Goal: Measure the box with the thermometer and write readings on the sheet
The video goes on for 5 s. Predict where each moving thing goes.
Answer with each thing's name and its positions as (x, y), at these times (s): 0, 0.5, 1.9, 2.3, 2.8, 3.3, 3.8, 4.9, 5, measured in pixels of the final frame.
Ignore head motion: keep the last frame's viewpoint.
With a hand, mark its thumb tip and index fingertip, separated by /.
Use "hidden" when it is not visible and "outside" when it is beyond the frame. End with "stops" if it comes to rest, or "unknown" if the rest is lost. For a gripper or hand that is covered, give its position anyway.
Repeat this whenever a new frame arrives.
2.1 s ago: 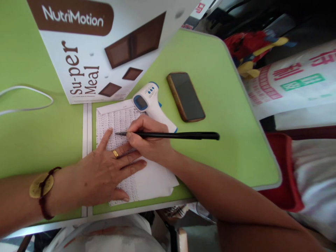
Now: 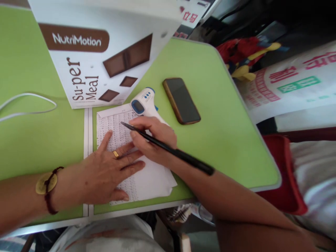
black pen: (164, 146) (134, 147) hidden hidden hidden hidden hidden (137, 148) (137, 148)
white and blue infrared thermometer: (148, 107) (148, 107) hidden (182, 118) hidden hidden (183, 119) (144, 103) (144, 104)
white NutriMotion Super Meal box: (103, 55) (103, 55) (120, 84) (122, 83) (125, 87) (125, 86) (125, 86) (97, 55) (99, 57)
left hand: (134, 194)/(143, 165) (89, 82)/(8, 3) (113, 109)/(98, 94) (116, 111)/(100, 95) (115, 111)/(98, 96) (115, 112)/(98, 97) (116, 112)/(99, 96) (91, 87)/(71, 58) (92, 88)/(73, 57)
right hand: (134, 132)/(130, 132) (135, 127)/(124, 123) (165, 149)/(143, 137) (154, 143)/(139, 136) (159, 142)/(137, 135) (159, 141)/(139, 141) (153, 142)/(138, 139) (138, 119)/(143, 111) (139, 119)/(145, 111)

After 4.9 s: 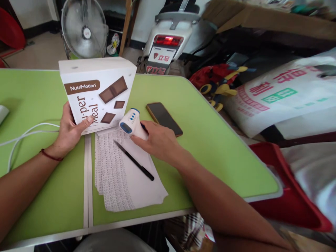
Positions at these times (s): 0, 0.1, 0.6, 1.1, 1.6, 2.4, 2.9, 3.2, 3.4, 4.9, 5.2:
black pen: (134, 161) (134, 161) (134, 161) (130, 155) (158, 152) (154, 152) (152, 155) (152, 155) (153, 155) stops
white and blue infrared thermometer: (133, 125) (134, 125) (131, 128) (135, 132) stops
white NutriMotion Super Meal box: (98, 97) (100, 97) (102, 99) (105, 101) (108, 103) stops
left hand: (95, 117)/(82, 101) (96, 118)/(83, 100) (95, 118)/(90, 108) unknown
right hand: (132, 136)/(136, 130) (133, 137)/(138, 130) (132, 139)/(137, 131) (127, 153)/(122, 151) (139, 148)/(134, 138) (123, 150)/(123, 153) (121, 152)/(122, 156) (122, 152)/(123, 157) stops

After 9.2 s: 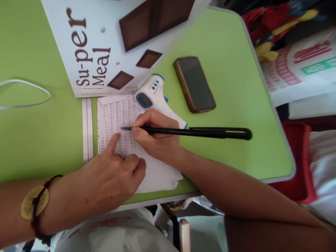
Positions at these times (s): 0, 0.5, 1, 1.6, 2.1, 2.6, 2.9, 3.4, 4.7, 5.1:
black pen: (184, 132) (184, 132) (180, 134) (178, 136) (180, 135) (181, 134) (182, 135) (185, 132) (182, 135) (180, 137)
right hand: (136, 127)/(139, 134) (136, 128)/(139, 134) (133, 131)/(134, 136) (132, 133)/(136, 137) (132, 132)/(136, 137) (133, 131)/(136, 137) (134, 131)/(138, 137) (136, 129)/(140, 135) (133, 133)/(135, 138) (132, 135)/(136, 138)

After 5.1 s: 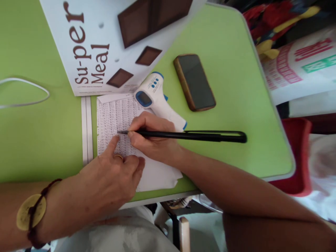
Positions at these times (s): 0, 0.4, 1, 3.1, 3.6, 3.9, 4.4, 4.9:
black pen: (180, 135) (182, 134) (183, 134) (141, 138) stops
white and blue infrared thermometer: (155, 98) (155, 98) (155, 98) (148, 93) hidden hidden hidden hidden
white NutriMotion Super Meal box: (117, 34) (117, 34) (117, 34) (107, 9) (114, 17) (129, 59) (131, 58) (133, 57)
left hand: (130, 179)/(140, 161) (131, 178)/(138, 161) (131, 179)/(139, 161) (108, 70)/(69, 22) (96, 64)/(71, 42) (109, 88)/(90, 72) (114, 91)/(98, 72) (115, 90)/(100, 71)
right hand: (132, 134)/(136, 137) (133, 132)/(136, 136) (133, 133)/(138, 136) (147, 108)/(156, 99) unknown

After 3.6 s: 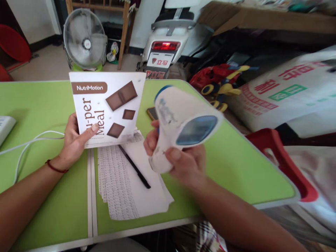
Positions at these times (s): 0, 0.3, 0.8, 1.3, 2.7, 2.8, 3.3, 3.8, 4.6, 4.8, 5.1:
black pen: (135, 167) (135, 167) (135, 167) (135, 167) (135, 167) (135, 167) (135, 167) (135, 167) (151, 141) (161, 157) (156, 153)
white and blue infrared thermometer: (178, 126) (152, 139) (146, 138) (145, 139) (141, 129) (137, 135) stops
white NutriMotion Super Meal box: (107, 109) (116, 122) (116, 122) (117, 122) (103, 108) (101, 108) (101, 107) stops
left hand: (99, 126)/(88, 116) (106, 136)/(97, 127) (108, 137)/(101, 127) (109, 137)/(102, 126) (99, 129)/(84, 110) (98, 128)/(84, 110) (98, 129)/(91, 114) (105, 140)/(70, 107) (130, 182)/(119, 174) (128, 178)/(120, 169) (124, 169)/(122, 164)
right hand: (162, 146)/(152, 133) (144, 157)/(135, 147) (136, 153)/(130, 146) (134, 152)/(132, 151) (134, 144)/(136, 136) (135, 145)/(138, 137) (139, 144)/(145, 138) (131, 161)/(135, 154) (142, 145)/(140, 135) (148, 149)/(132, 138) (142, 144)/(134, 136)

